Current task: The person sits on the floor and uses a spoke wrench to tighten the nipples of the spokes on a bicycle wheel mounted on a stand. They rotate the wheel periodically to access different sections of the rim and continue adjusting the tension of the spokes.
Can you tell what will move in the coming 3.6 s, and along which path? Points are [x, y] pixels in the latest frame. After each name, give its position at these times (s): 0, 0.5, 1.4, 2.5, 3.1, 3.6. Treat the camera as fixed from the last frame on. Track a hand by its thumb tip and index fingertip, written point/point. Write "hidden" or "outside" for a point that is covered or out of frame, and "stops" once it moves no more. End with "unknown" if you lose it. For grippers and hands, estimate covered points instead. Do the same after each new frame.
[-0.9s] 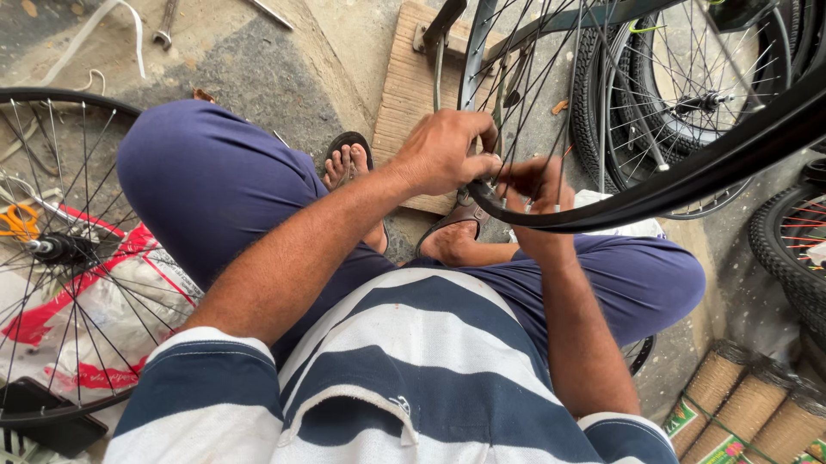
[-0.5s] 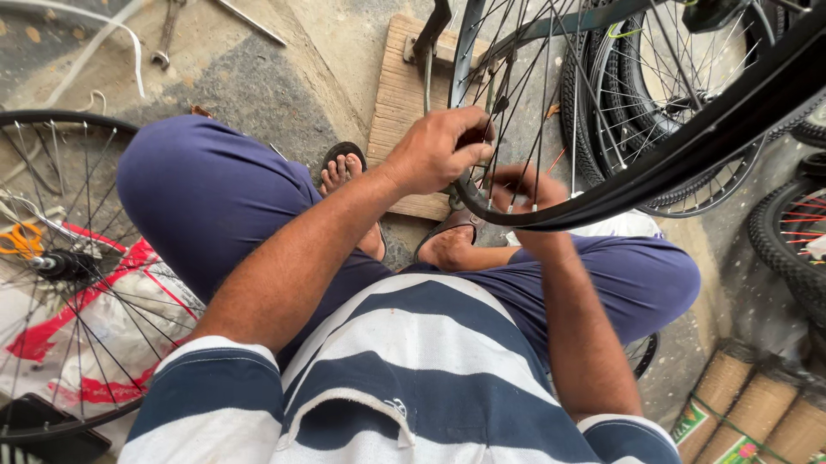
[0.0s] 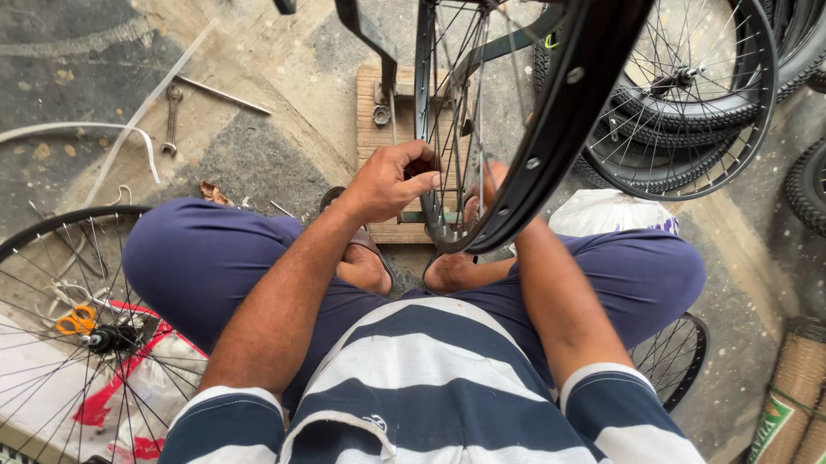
black spoked bicycle wheel: [516, 84] [556, 33] [548, 28] [547, 35] [545, 43] [545, 46]
round metal spoke wrench: hidden hidden hidden [473, 167] [448, 178] [447, 179]
left hand: [439, 177]/[437, 170] [375, 79]/[383, 89] [446, 133]/[433, 99] [444, 143]/[447, 133] [443, 141]/[447, 134] [448, 159]/[452, 144]
right hand: [475, 171]/[479, 173] [446, 161]/[419, 152] [447, 170]/[445, 153] [475, 183]/[463, 152] [450, 169]/[447, 160] [448, 173]/[453, 170]

